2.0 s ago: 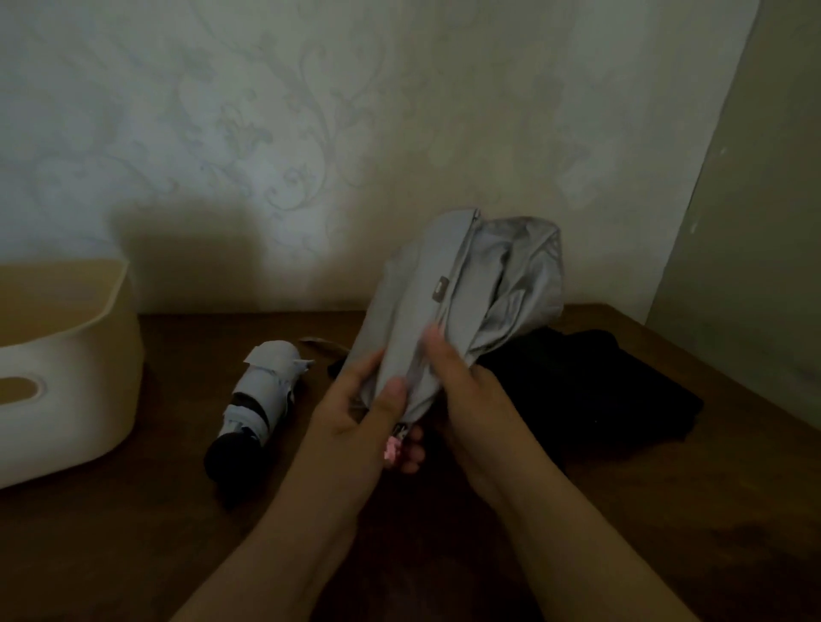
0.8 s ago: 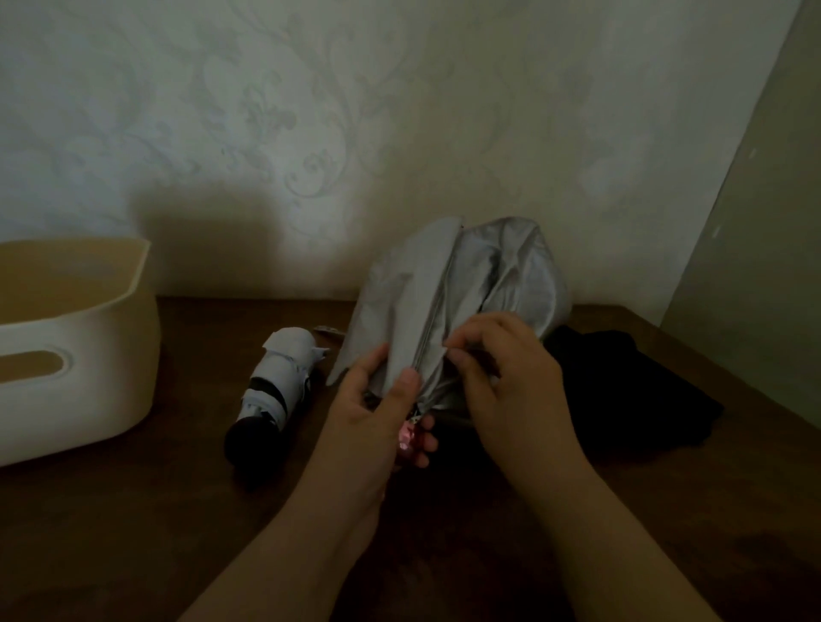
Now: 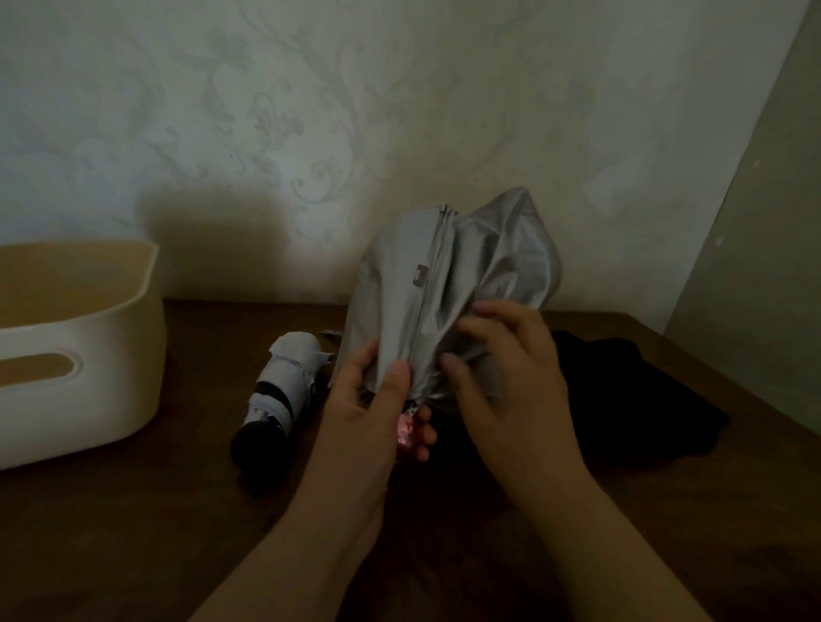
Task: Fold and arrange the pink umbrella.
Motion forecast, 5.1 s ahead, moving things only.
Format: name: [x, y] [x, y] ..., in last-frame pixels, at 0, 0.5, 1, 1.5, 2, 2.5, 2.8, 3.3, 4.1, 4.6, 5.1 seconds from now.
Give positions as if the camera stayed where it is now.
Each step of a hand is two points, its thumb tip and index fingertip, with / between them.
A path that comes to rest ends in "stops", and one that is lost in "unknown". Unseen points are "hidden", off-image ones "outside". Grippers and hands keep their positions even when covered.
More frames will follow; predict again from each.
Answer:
pink and silver folding umbrella: [436, 295] [447, 305] [408, 304] [418, 305] [415, 327] [383, 316] [413, 315] [405, 312] [400, 325] [405, 327] [380, 324]
left hand: [402, 358]/[401, 330] [412, 363]/[422, 350] [388, 358]/[385, 334] [404, 362]/[384, 326] [408, 373]/[395, 336] [395, 365]/[365, 319] [422, 378]/[397, 327] [410, 370]/[381, 316] [387, 366]/[361, 320] [396, 360]/[370, 315] [368, 366]/[333, 323]
right hand: [447, 352]/[450, 326] [453, 375]/[440, 349] [442, 389]/[451, 390] [421, 388]/[429, 377] [418, 394]/[427, 409] [404, 380]/[428, 373] [427, 376]/[447, 381] [466, 362]/[477, 335] [519, 326]/[514, 334] [496, 340]/[482, 310] [511, 339]/[527, 350]

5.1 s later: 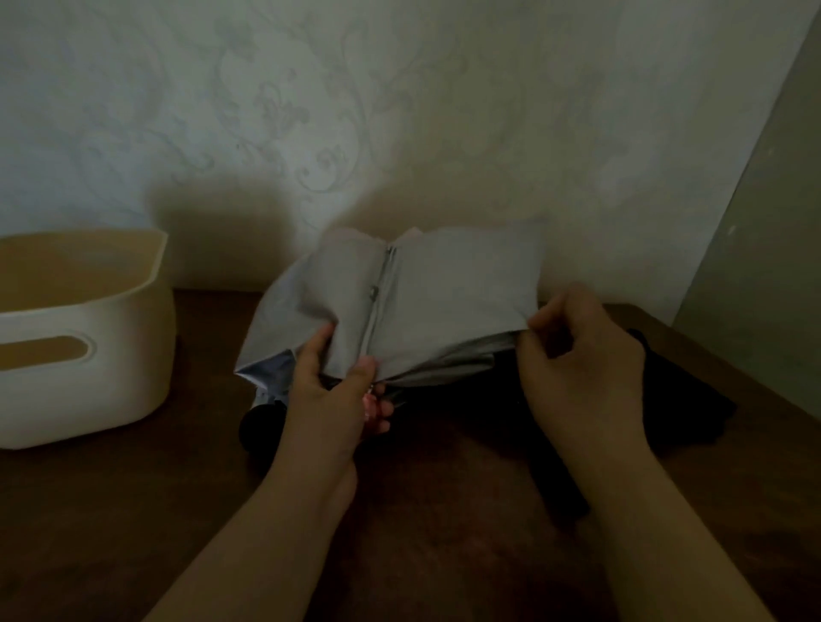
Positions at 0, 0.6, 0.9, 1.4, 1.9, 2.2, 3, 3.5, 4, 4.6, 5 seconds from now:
pink and silver folding umbrella: [385, 310] [388, 316] [383, 304] [391, 307] [395, 294] [390, 304] [402, 349] [396, 328] [389, 303] [415, 298] [428, 295]
left hand: [373, 352]/[338, 310] [375, 356]/[341, 310] [372, 350]/[337, 304] [375, 352]/[341, 306] [372, 346]/[339, 299] [366, 347]/[333, 305] [396, 373]/[364, 339] [404, 370]/[365, 317] [389, 357]/[351, 292] [405, 351]/[333, 278] [424, 353]/[396, 295]
right hand: [515, 324]/[531, 335] [495, 334]/[510, 340] [514, 339]/[500, 350] [511, 357]/[487, 337] [516, 313]/[531, 289] [513, 312]/[502, 311] [505, 329]/[469, 312] [516, 335]/[475, 327] [505, 342]/[468, 317] [470, 313]/[467, 305] [426, 326]/[453, 275]

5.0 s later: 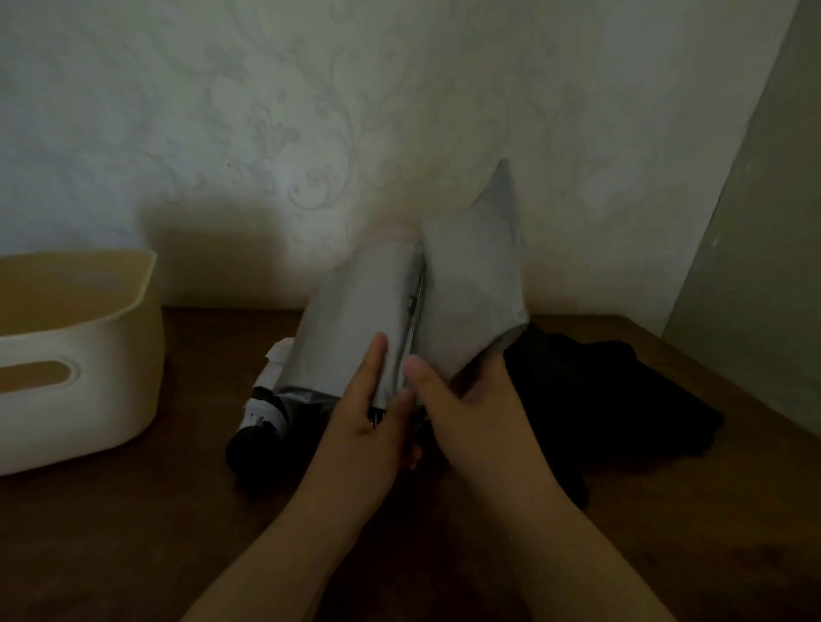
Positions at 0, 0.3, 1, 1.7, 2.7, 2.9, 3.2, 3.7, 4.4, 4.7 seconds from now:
pink and silver folding umbrella: [413, 314] [402, 297] [422, 324] [383, 317] [390, 325] [410, 329] [379, 324] [358, 319] [394, 320] [397, 323]
left hand: [409, 373]/[382, 315] [409, 379]/[429, 376] [415, 379]/[372, 329] [376, 355]/[341, 317] [361, 361]/[355, 360] [391, 368]/[370, 328] [355, 361]/[331, 324] [336, 352]/[311, 347] [375, 355]/[347, 364] [369, 357]/[348, 313]
right hand: [410, 346]/[437, 294] [378, 354]/[342, 315] [403, 369]/[360, 371] [446, 366]/[461, 306] [450, 344]/[489, 295] [518, 351]/[502, 333] [506, 345]/[515, 352] [471, 342]/[455, 326] [485, 347]/[484, 321] [523, 341]/[543, 334]

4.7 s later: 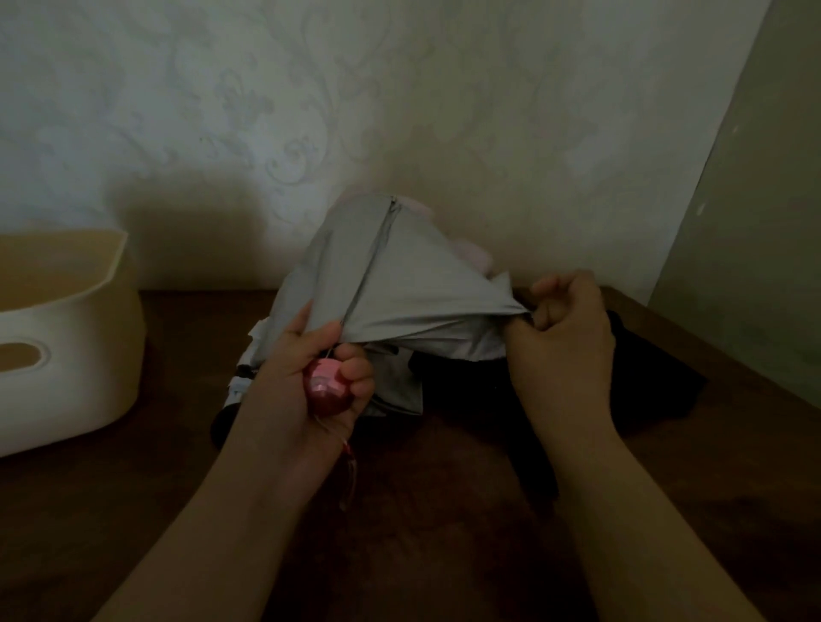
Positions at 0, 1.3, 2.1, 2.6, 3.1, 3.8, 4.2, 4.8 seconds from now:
pink and silver folding umbrella: [378, 292] [370, 287] [377, 279] [397, 297] [376, 295] [390, 299] [408, 303] [397, 275]
left hand: [350, 327]/[329, 285] [332, 324]/[319, 297] [334, 325]/[323, 292] [348, 337]/[341, 298] [335, 334]/[318, 288] [357, 343]/[337, 298] [383, 348]/[359, 302] [391, 361]/[407, 332]
right hand: [507, 307]/[527, 298] [499, 295]/[504, 243] [519, 291]/[519, 282] [555, 291]/[536, 288] [515, 303]/[499, 326] [479, 294]/[465, 284] [467, 291]/[443, 288] [354, 319]/[348, 271]

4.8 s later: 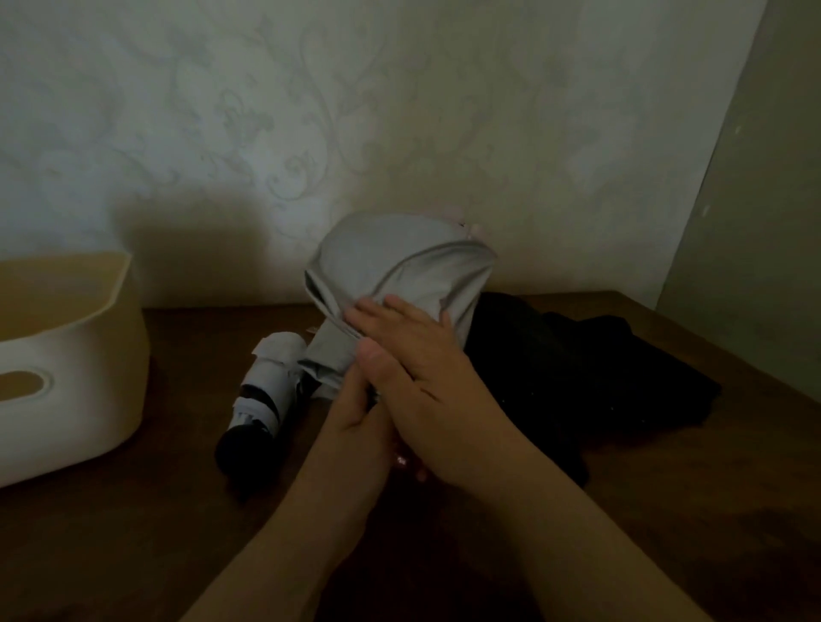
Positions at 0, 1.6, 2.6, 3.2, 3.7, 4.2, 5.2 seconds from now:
pink and silver folding umbrella: [400, 292] [441, 290] [410, 284] [378, 298] [390, 298] [368, 297] [365, 280]
left hand: [396, 379]/[411, 350] [392, 348]/[372, 320] [395, 372]/[407, 339] [341, 345]/[330, 302] [370, 353]/[406, 389] [345, 360]/[367, 373] [343, 342]/[354, 351]
right hand: [358, 341]/[350, 290] [387, 350]/[420, 329] [362, 325]/[407, 267] [490, 293]/[519, 272] [396, 240]/[380, 209] [421, 337]/[414, 318] [467, 322]/[494, 294]

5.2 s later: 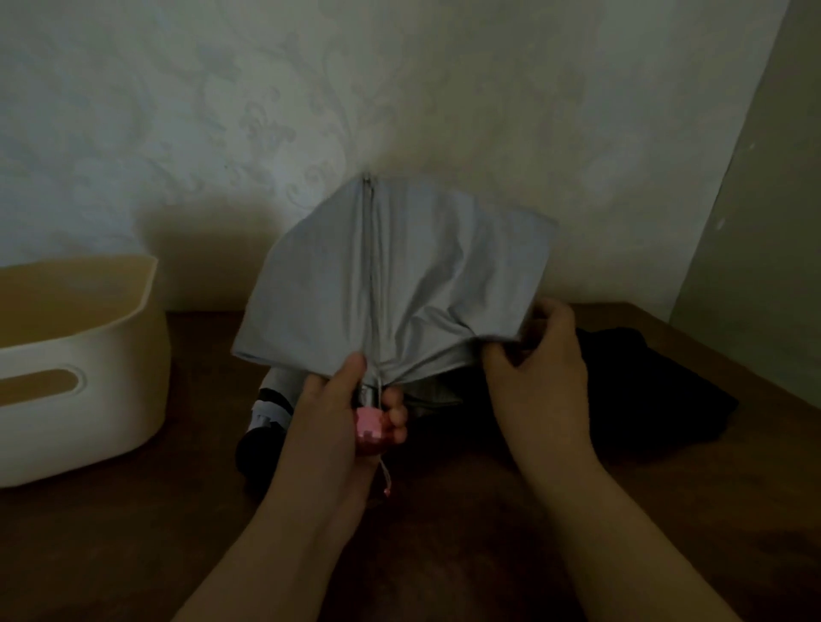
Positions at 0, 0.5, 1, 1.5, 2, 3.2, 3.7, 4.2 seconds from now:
pink and silver folding umbrella: [387, 289] [374, 284] [360, 304] [383, 297] [382, 291] [380, 302] [380, 272] [376, 279]
left hand: [365, 348]/[375, 357] [346, 347]/[353, 345] [352, 349]/[360, 350] [371, 348]/[389, 367] [351, 347]/[363, 356] [356, 352]/[369, 350] unknown
right hand: [486, 332]/[513, 305] [517, 317]/[533, 294] [469, 364]/[465, 326] [462, 359]/[464, 320] [531, 316]/[539, 316] [401, 337]/[404, 316] [343, 340]/[344, 268] [413, 282]/[401, 229]

